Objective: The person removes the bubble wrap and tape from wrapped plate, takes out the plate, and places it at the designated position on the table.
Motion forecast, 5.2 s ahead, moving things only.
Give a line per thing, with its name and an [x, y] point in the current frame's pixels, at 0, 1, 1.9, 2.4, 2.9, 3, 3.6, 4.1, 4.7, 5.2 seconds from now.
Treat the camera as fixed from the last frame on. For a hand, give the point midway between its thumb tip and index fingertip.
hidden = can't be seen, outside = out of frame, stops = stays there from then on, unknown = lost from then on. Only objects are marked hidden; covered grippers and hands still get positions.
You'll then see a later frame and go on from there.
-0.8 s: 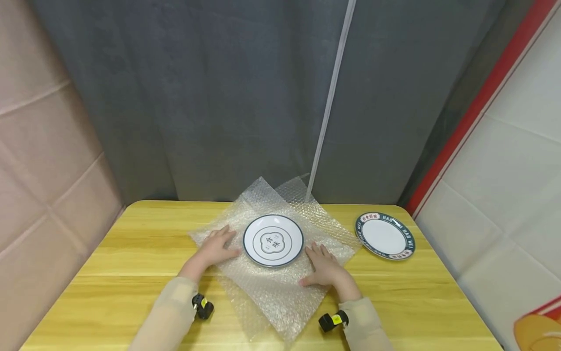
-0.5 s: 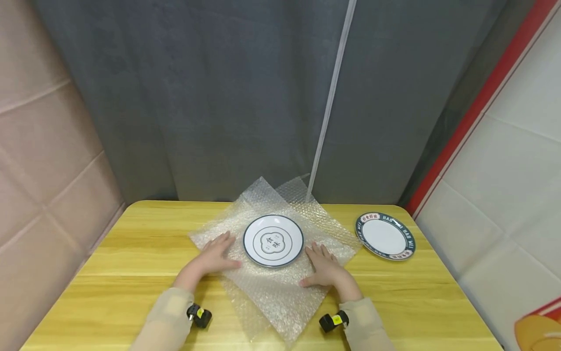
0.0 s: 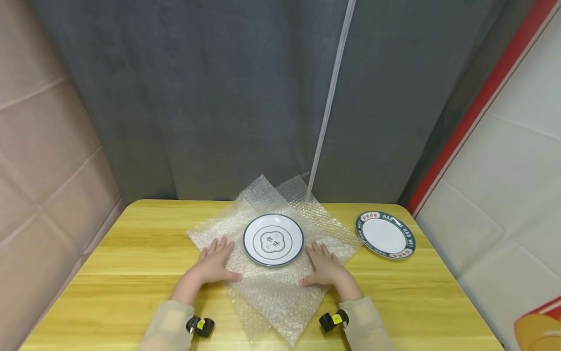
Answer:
white plate with thin blue rim and flower emblem: [273, 240] [273, 240] [273, 240] [273, 239] [275, 239] [276, 238] [284, 232] [297, 226] [318, 220] [334, 220]
right hand: [303, 267] [304, 249] [299, 248] [301, 249] [302, 248] [302, 248] [310, 243] [323, 238] [345, 237] [359, 237]

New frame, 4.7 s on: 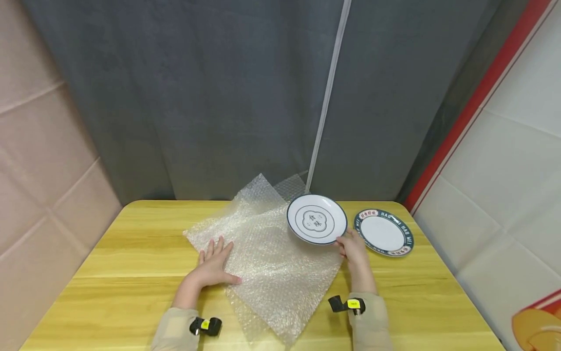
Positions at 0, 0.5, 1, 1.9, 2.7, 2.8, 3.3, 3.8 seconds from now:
white plate with thin blue rim and flower emblem: [316, 219] [332, 218] [350, 219] [371, 224] [381, 229] [383, 230] [385, 232] hidden
right hand: [343, 235] [358, 235] [376, 239] [394, 246] [402, 252] stops

